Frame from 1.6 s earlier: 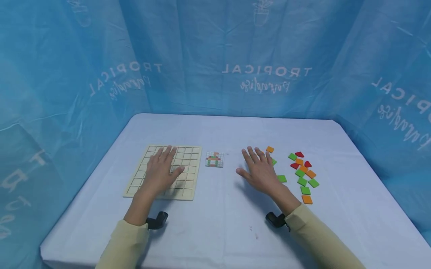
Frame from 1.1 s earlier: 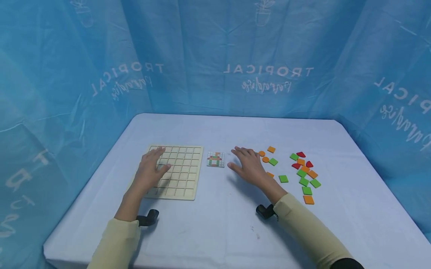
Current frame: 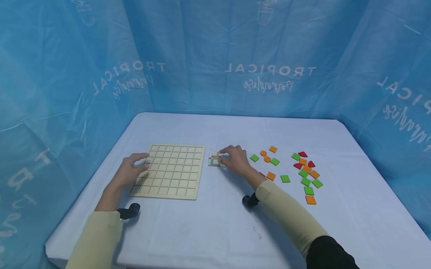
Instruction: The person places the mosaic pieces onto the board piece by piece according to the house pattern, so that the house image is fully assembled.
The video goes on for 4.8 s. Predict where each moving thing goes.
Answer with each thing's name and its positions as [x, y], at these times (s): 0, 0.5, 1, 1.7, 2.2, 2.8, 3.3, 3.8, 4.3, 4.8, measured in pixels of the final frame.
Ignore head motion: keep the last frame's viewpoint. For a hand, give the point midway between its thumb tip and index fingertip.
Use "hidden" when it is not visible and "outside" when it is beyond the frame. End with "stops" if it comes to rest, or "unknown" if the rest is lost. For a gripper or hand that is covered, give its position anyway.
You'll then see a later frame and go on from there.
cream wooden grid board: [168, 171] [168, 171] [167, 171] [168, 171] [179, 172] [199, 173] [217, 174] [227, 174] stops
house pattern card: [217, 159] [217, 159] [217, 159] [217, 159] [226, 159] [244, 160] [258, 161] [268, 161] [271, 160] [270, 157]
orange square tile: [310, 200] [310, 200] [310, 200] [310, 200] [310, 200] [305, 207] [300, 213] stops
green square tile: [255, 158] [255, 158] [255, 158] [255, 158] hidden hidden hidden hidden hidden [282, 157]
left hand: [144, 159] [140, 162] [140, 164] [138, 166] [147, 170] [166, 170] [184, 170] [194, 169] stops
right hand: [215, 156] [214, 156] [215, 158] [215, 160] [224, 159] [242, 160] [256, 161] [265, 161] [268, 161] [268, 157]

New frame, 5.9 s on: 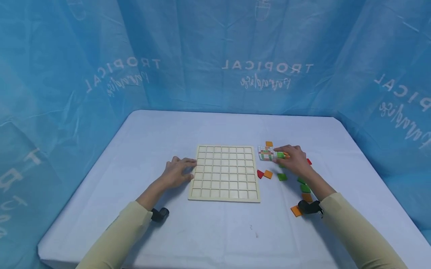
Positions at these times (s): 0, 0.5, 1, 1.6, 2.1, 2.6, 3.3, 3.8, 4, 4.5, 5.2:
green square tile: [282, 176] [282, 176] [282, 176] [282, 177] [282, 177] [272, 173] [223, 172] [209, 174] stops
right hand: [269, 154] [275, 164] [275, 168] [276, 176] [276, 177] [265, 173] [218, 172] [203, 174] stops

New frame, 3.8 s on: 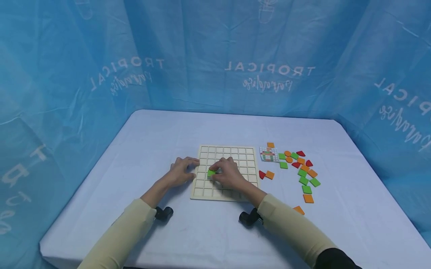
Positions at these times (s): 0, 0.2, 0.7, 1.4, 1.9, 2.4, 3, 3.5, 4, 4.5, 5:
green square tile: [315, 182] [315, 182] [315, 182] [315, 182] [315, 182] [315, 182] [315, 182] [315, 182] [315, 181] [284, 174] [240, 176]
right hand: [206, 173] [204, 174] [203, 174] [204, 174] [231, 169] [283, 170] [307, 179] [308, 181] [310, 180] [278, 173] [235, 176]

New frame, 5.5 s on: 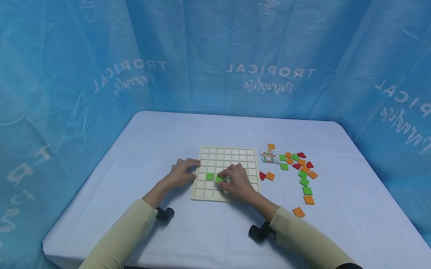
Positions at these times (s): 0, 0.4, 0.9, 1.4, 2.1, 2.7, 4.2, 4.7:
green square tile: [220, 179] [210, 182] stops
right hand: [214, 180] [205, 183] [203, 183] [203, 183] [220, 174] [286, 178] [299, 191] [298, 190]

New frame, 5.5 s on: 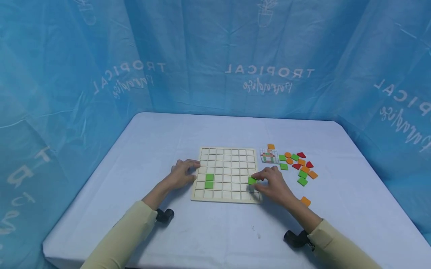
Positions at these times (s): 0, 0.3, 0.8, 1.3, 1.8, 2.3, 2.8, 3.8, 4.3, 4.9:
green square tile: [252, 181] [229, 184] [210, 190] [208, 192] stops
right hand: [246, 181] [224, 185] [206, 190] [203, 192] [203, 193] [205, 190] [239, 188] [295, 200] [300, 201] [299, 199]

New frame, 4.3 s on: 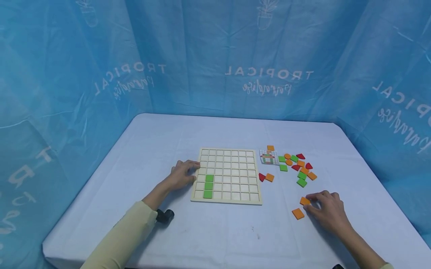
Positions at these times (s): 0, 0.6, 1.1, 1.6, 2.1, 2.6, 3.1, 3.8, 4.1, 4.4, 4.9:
orange square tile: [305, 202] [304, 199] [274, 190] [235, 190] [219, 194] stops
right hand: [300, 201] [299, 200] [270, 190] [231, 190] [214, 193] [212, 194] [213, 193] [229, 184] [249, 177] [258, 175] [263, 176]

